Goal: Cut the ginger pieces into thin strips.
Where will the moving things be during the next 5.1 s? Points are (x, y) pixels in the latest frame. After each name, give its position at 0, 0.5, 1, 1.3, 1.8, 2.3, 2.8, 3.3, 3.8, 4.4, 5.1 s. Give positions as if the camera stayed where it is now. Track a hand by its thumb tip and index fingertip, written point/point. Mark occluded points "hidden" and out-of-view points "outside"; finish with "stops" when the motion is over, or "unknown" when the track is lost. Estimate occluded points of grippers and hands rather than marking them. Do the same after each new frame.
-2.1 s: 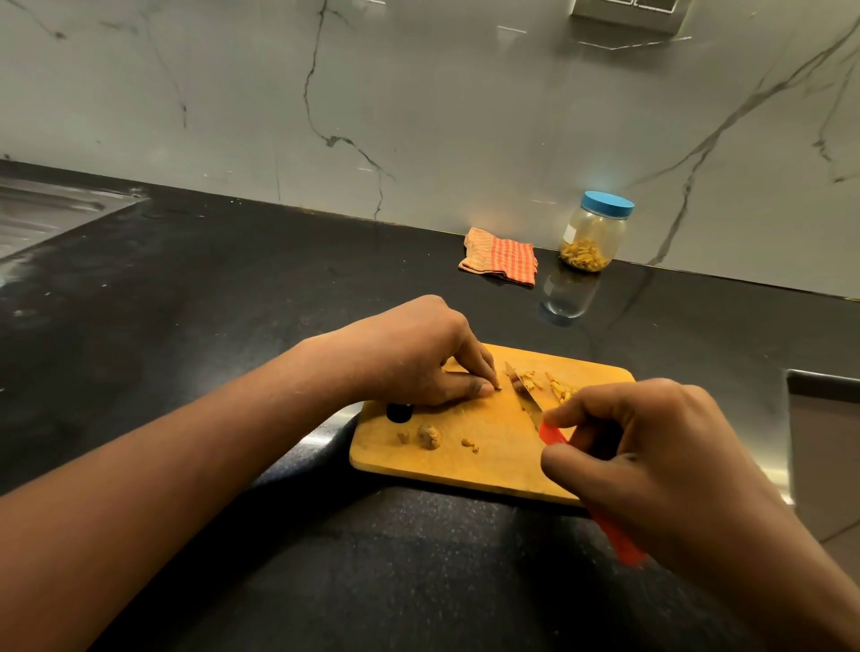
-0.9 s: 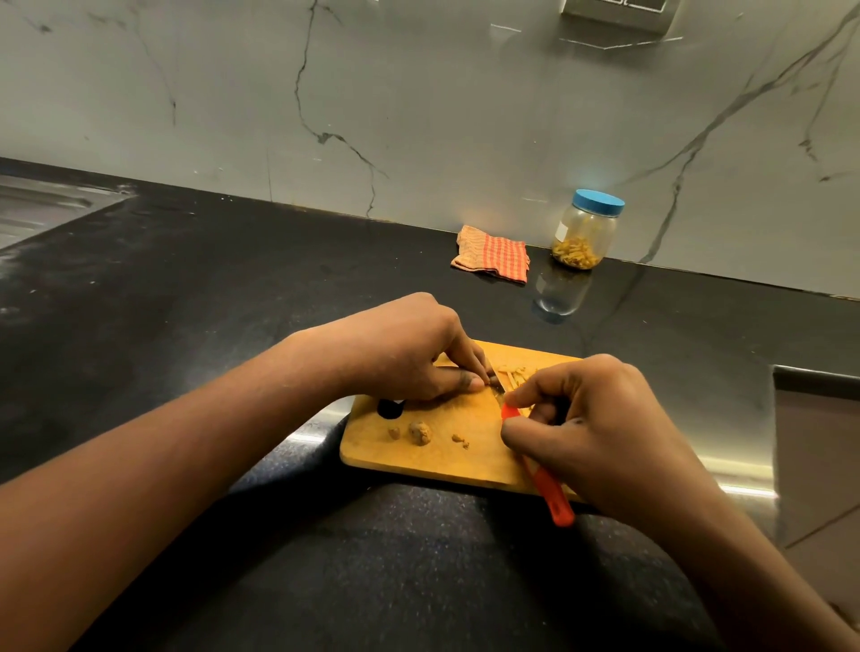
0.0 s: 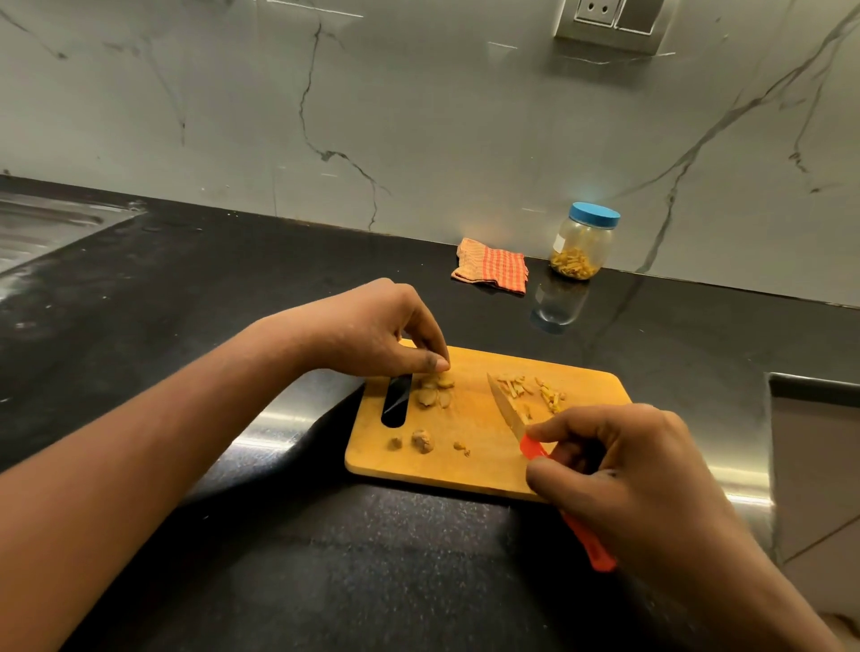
red-handled knife: (536, 452) (529, 441) (546, 436) (538, 439) (523, 447) (516, 448) (503, 425) (520, 428) (508, 435) (501, 428) (511, 444)
thin ginger slice: (445, 380) (445, 388) (464, 391) (476, 393) stops
left hand: (446, 361)/(455, 363) (454, 379)/(460, 379) (498, 401)/(481, 385) (470, 386)/(474, 374) (475, 391)/(483, 385) (474, 387)/(482, 386) (472, 389)/(481, 388) (468, 389)/(478, 388) stops
right hand: (524, 466)/(519, 443) (522, 465)/(515, 436) (540, 456)/(536, 429) (531, 462)/(526, 434) (516, 475)/(514, 450) (509, 474)/(505, 450) (489, 438)/(487, 417) (509, 454)/(506, 434) (497, 458)/(496, 437) (483, 433)/(481, 417) (497, 468)/(495, 447)

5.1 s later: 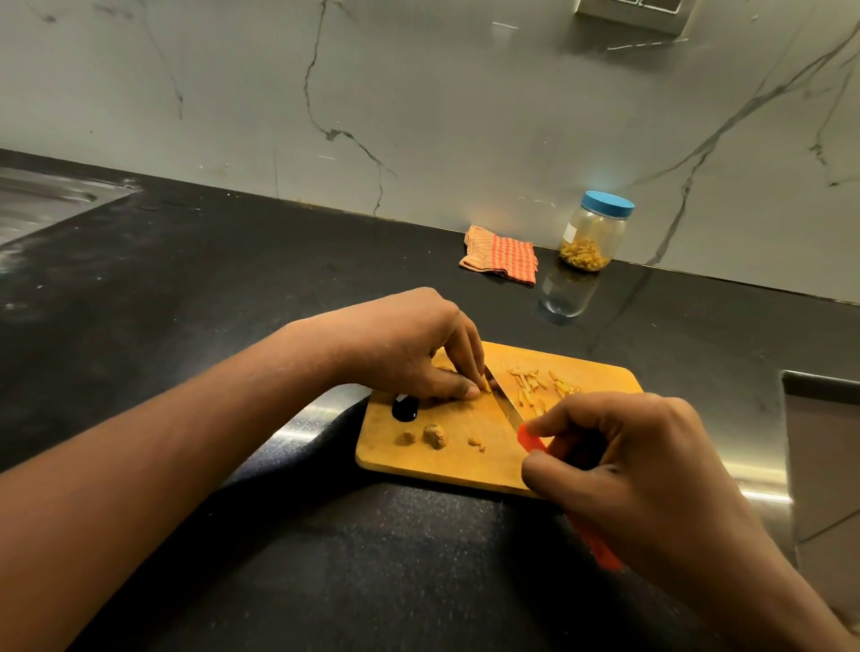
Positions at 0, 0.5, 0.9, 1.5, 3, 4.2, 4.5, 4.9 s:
red-handled knife: (533, 444) (533, 438) (537, 445) (536, 443) (545, 445) (566, 498) (586, 528) (620, 563)
left hand: (477, 388)/(489, 386) (476, 385)/(491, 385) (476, 387)/(489, 387) (475, 389)/(486, 389) (461, 373)/(465, 366) (478, 378)/(481, 374) (476, 380)/(476, 378) (474, 382)/(472, 382)
right hand: (520, 469)/(515, 446) (524, 453)/(512, 433) (526, 465)/(517, 442) (524, 463)/(518, 441) (535, 466)/(528, 448) (564, 541)/(545, 515) (579, 583)/(552, 560) (609, 615)/(582, 601)

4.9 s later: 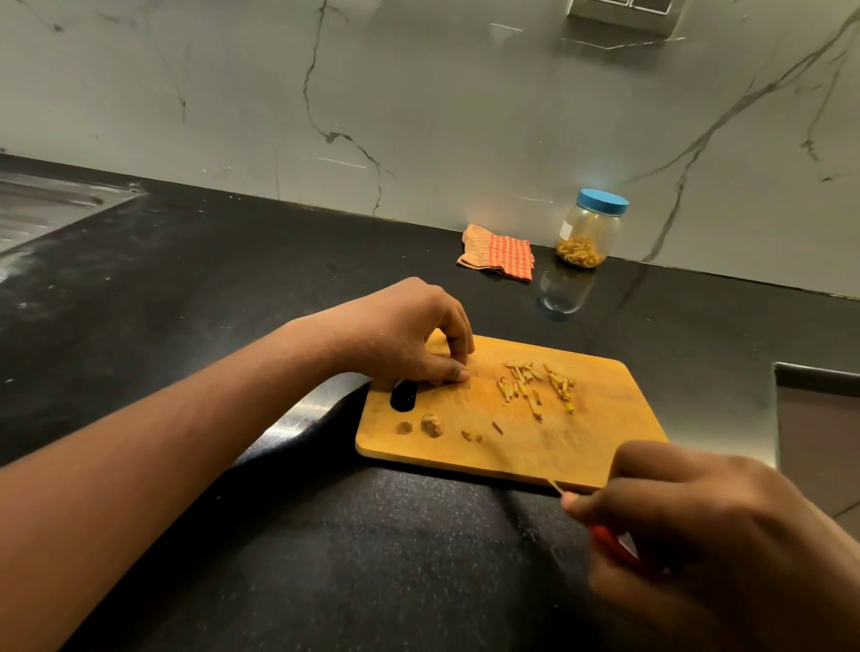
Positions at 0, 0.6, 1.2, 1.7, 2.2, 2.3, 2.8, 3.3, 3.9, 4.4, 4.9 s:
red-handled knife: (603, 536) (557, 448) (571, 470) (562, 481) (571, 471) (576, 465) (562, 438) (542, 430) (527, 442) (540, 444) (527, 438)
thin ginger slice: (462, 383) (469, 387) (475, 393) (467, 387) (470, 389) (473, 389) (478, 387) stops
left hand: (470, 373)/(468, 373) (471, 381)/(475, 377) (485, 398)/(504, 379) (468, 374)/(478, 370) (476, 379)/(482, 377) (480, 380)/(481, 376) (495, 364)/(484, 364) (485, 368)/(481, 373) (482, 377)/(488, 376) (479, 379)/(487, 378) (471, 380)/(485, 380)
right hand: (593, 584)/(568, 572) (554, 480)/(540, 457) (583, 504)/(569, 478) (568, 518)/(556, 494) (580, 506)/(565, 478) (583, 501)/(569, 471) (556, 467)/(551, 437) (534, 451)/(531, 425) (522, 457)/(512, 433) (529, 465)/(522, 441) (517, 460)/(507, 434)

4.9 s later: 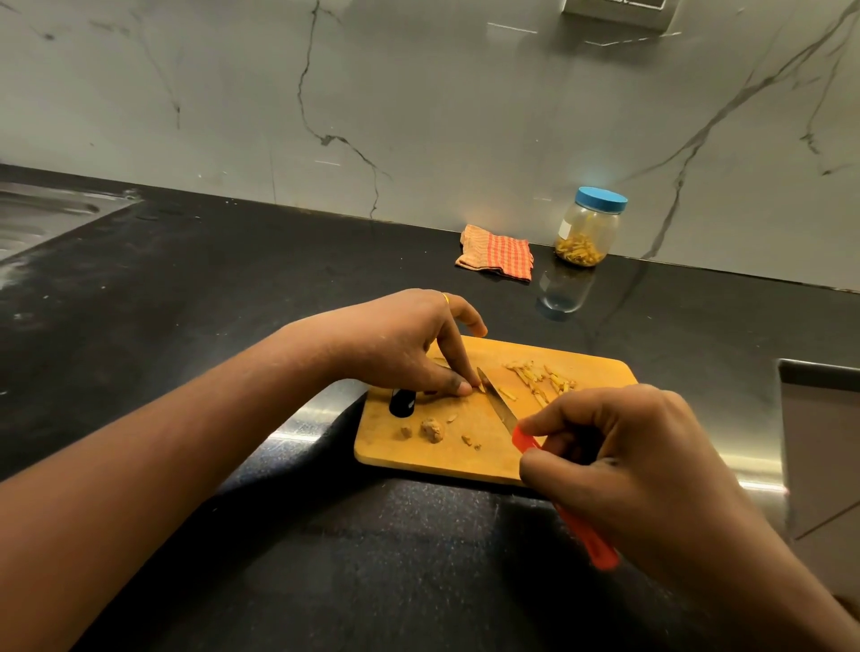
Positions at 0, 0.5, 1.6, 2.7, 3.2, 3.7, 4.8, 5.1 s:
red-handled knife: (528, 444) (520, 438) (523, 449) (526, 451) (530, 437) (548, 431) (553, 428) (521, 438)
thin ginger slice: (481, 390) (480, 389) (477, 391) (492, 407) (482, 408) hidden hidden hidden
left hand: (471, 384)/(485, 384) (467, 386)/(484, 389) (467, 382)/(485, 385) (495, 396)/(495, 395) (480, 397)/(496, 401) (483, 399)/(496, 404) (454, 354)/(469, 342) (447, 350)/(458, 345)
right hand: (518, 466)/(508, 439) (507, 455)/(501, 431) (511, 470)/(501, 443) (514, 468)/(504, 443) (517, 449)/(512, 427) (538, 449)/(533, 421) (549, 439)/(543, 419) (516, 455)/(507, 431)

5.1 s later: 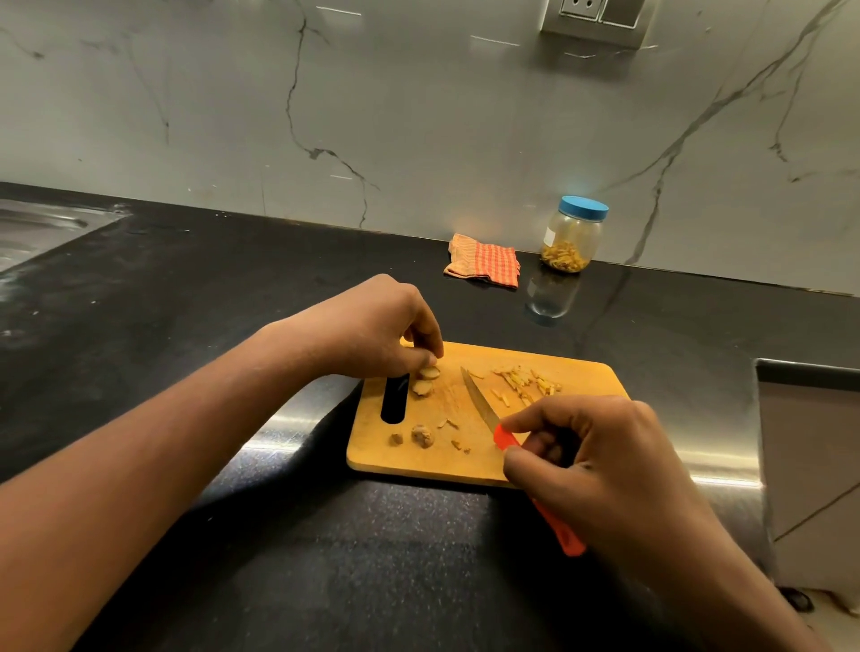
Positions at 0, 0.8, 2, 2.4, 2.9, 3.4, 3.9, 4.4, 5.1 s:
red-handled knife: (508, 441) (528, 439) (523, 439) (516, 439) (510, 430) (525, 447) (513, 437) (503, 424) (519, 434)
thin ginger slice: (429, 372) (444, 378) (466, 380) stops
left hand: (436, 357)/(447, 353) (453, 375)/(461, 368) (470, 380)/(474, 367) (471, 379)/(475, 374) (459, 381)/(470, 379) (455, 386)/(472, 379) (450, 389)/(472, 378) stops
right hand: (503, 458)/(494, 434) (524, 456)/(520, 435) (523, 458)/(516, 437) (508, 459)/(501, 431) (496, 439)/(488, 413) (513, 475)/(504, 450) (497, 463)/(490, 437) (490, 432)/(483, 412) (512, 459)/(502, 441)

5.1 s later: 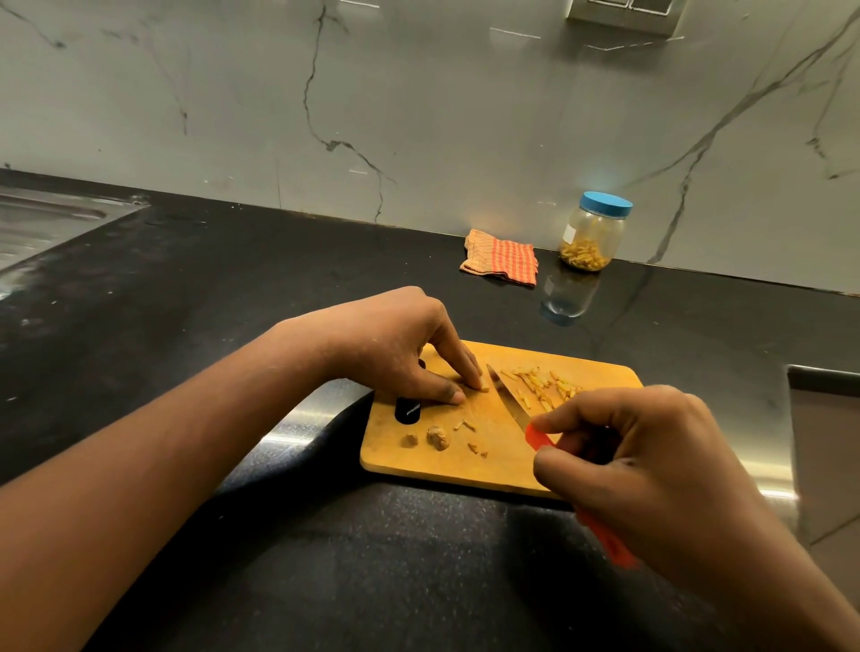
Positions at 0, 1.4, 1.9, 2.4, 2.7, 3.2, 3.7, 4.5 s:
red-handled knife: (542, 440) (549, 440) (524, 448) (519, 434) (538, 453) (546, 463) (531, 445) (535, 446)
right hand: (534, 465)/(523, 446) (536, 463)/(532, 441) (512, 473)/(507, 443) (502, 440)/(496, 415) (527, 474)/(520, 450) (537, 486)/(527, 464) (520, 470)/(509, 438) (518, 459)/(511, 434)

